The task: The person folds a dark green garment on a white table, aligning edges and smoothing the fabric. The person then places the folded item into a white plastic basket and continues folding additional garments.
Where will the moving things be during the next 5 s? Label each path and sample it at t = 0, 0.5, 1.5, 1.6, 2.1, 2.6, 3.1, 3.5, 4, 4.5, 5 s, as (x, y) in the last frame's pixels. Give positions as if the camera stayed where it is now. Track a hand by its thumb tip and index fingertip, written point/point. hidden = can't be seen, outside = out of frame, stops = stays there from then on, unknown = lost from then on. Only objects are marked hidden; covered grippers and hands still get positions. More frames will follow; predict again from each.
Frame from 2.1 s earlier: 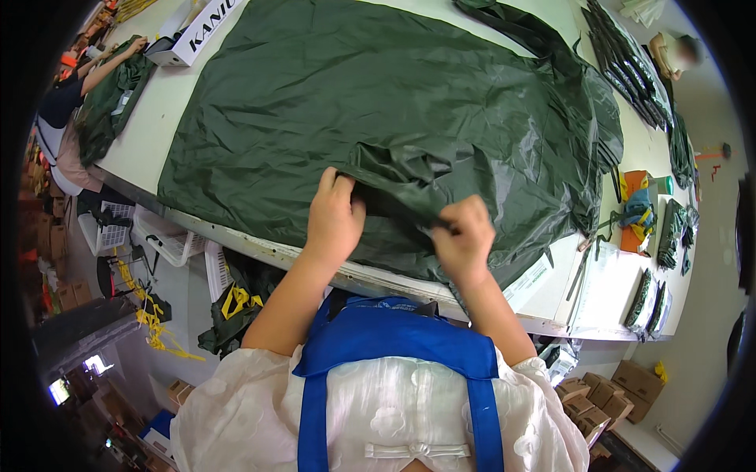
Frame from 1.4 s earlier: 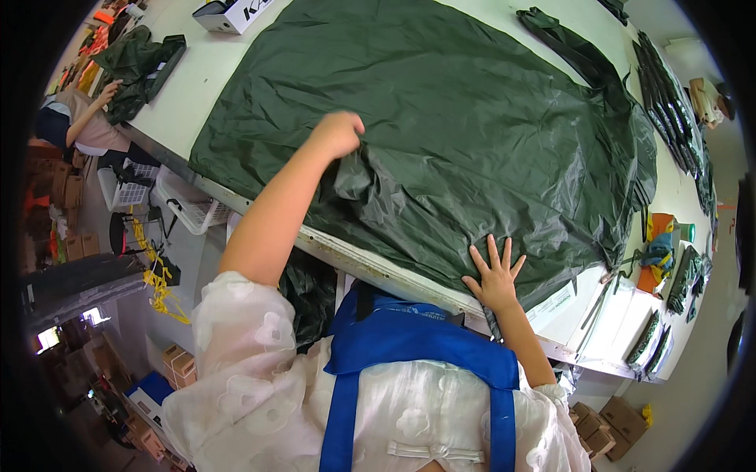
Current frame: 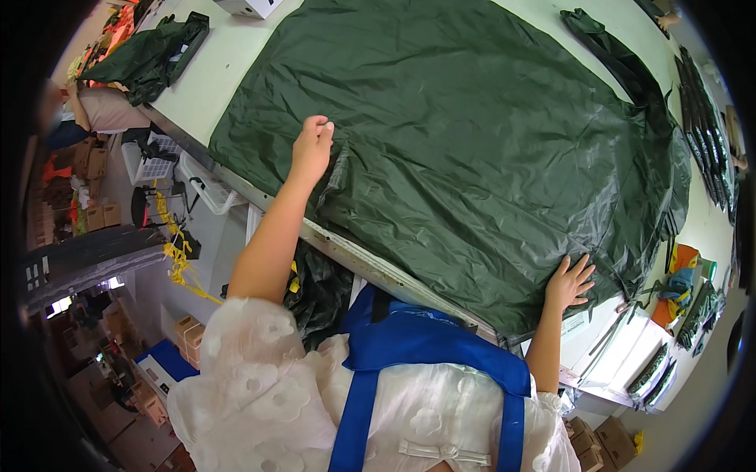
dark green raincoat: (449, 159) (428, 165) (483, 158) (502, 160) (526, 179) (528, 188) (534, 181) (511, 182) (515, 196) (505, 207) (523, 202)
flat green garments with white labels: hidden hidden (520, 312) (520, 312) (520, 312) (521, 309) (520, 298) (505, 292) (553, 102) stops
left hand: (333, 132)/(326, 124) (278, 170)/(257, 167) (347, 79)/(336, 56) (435, 131)/(441, 95) (458, 192)/(476, 163) (467, 208)/(501, 205) (478, 212)/(509, 207) (442, 245)/(470, 236) (399, 231)/(434, 227) (475, 207)/(495, 183) (595, 212)/(611, 199)
right hand: (567, 257)/(587, 255) (562, 303)/(578, 287) (629, 214)/(637, 209) (623, 205)/(629, 203) (606, 284)/(608, 289) (511, 316)/(538, 298) (466, 287)/(500, 258) (512, 299)/(522, 282) (615, 342)/(618, 332) (612, 266)/(621, 248) (647, 151)/(651, 153)

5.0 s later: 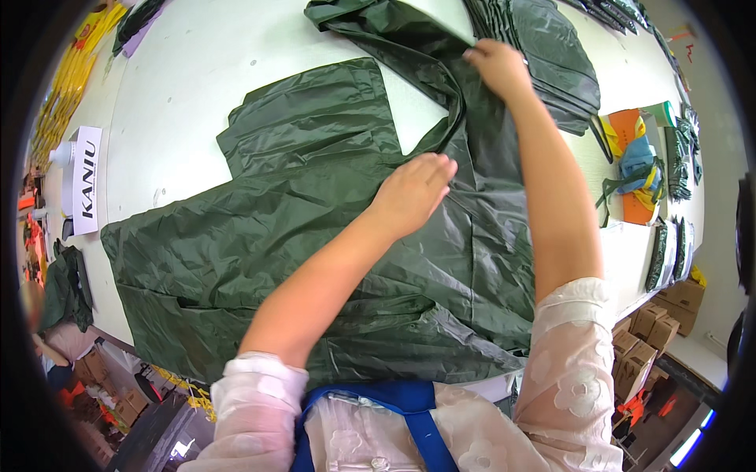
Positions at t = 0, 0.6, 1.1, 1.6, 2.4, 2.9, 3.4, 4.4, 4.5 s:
dark green raincoat: (337, 265) (353, 292) (334, 285) (347, 286) (249, 330) (220, 348) (248, 385) (374, 367) (373, 369)
left hand: (440, 200)/(450, 169) (440, 216)/(447, 185) (241, 215)/(238, 203) (410, 148)/(390, 153) (232, 301)/(199, 277) (285, 386)/(279, 386) (234, 367)/(234, 363) (318, 389)/(322, 387) (325, 392)/(330, 390)
right hand: (475, 52)/(488, 46) (345, 251)/(341, 237) (547, 246)/(550, 227) (500, 275)/(482, 263) (272, 315)/(264, 264) (327, 342)/(334, 326) (341, 392)/(322, 377) (572, 246)/(574, 244) (567, 240)/(570, 240)

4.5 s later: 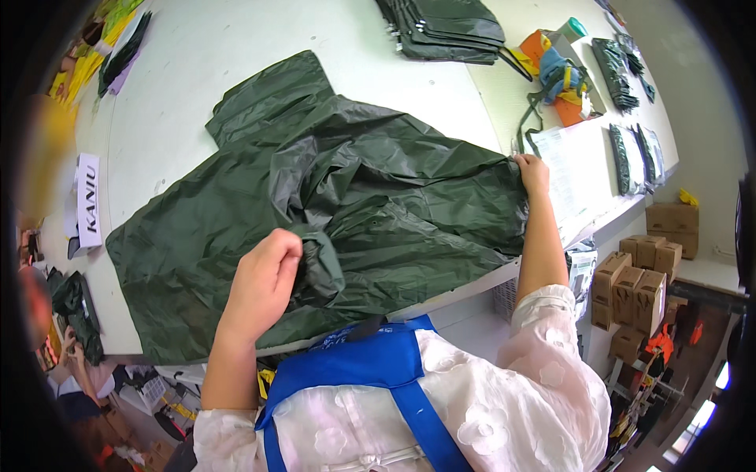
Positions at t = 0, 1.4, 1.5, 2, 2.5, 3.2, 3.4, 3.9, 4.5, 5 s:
dark green raincoat: (331, 222) (227, 253) (228, 252) (226, 255) (223, 249) (231, 252) (227, 252) (227, 249) (226, 248) (230, 258)
small metal thread snips: (516, 149) (352, 273) (354, 277) (346, 271) (337, 265) (317, 229) (343, 211) (331, 262) (479, 121) (486, 135)
left hand: (293, 254)/(296, 248) (300, 280)/(301, 261) (302, 279)/(305, 262) (302, 279)/(314, 258) (304, 278)/(315, 259) (313, 277)/(333, 258) (308, 276)/(323, 258) (308, 274)/(323, 250) (298, 271)/(297, 250) (286, 303)/(253, 225)
right hand: (515, 156)/(520, 158) (340, 275)/(320, 264) (345, 273)/(327, 267) (352, 273)/(337, 254) (357, 268)/(320, 227) (304, 242)/(303, 228) (349, 227)/(352, 192) (349, 275)/(350, 249) (477, 117)/(489, 111) (323, 278)/(302, 231)

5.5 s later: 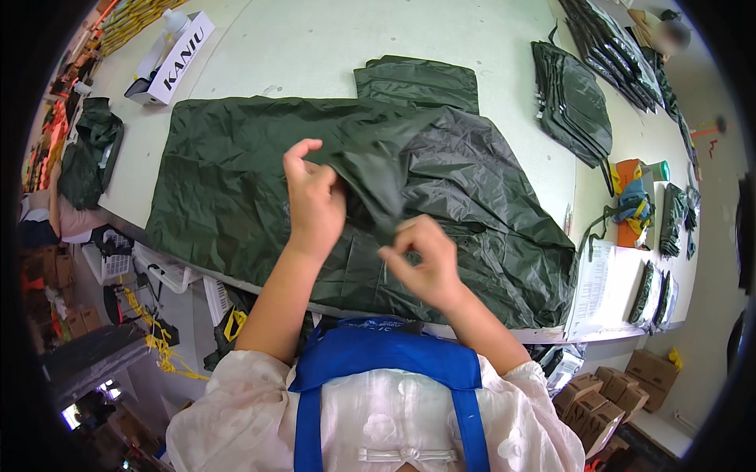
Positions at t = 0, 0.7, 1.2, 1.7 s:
dark green raincoat: (360, 212) (342, 197) (327, 190) (323, 186)
left hand: (331, 183)/(338, 174) (274, 152)/(281, 136) (285, 139)/(269, 126) (292, 113)/(278, 111)
right hand: (391, 248)/(404, 237) (481, 140)/(479, 136) (486, 132)/(493, 136) (493, 130)/(497, 135)

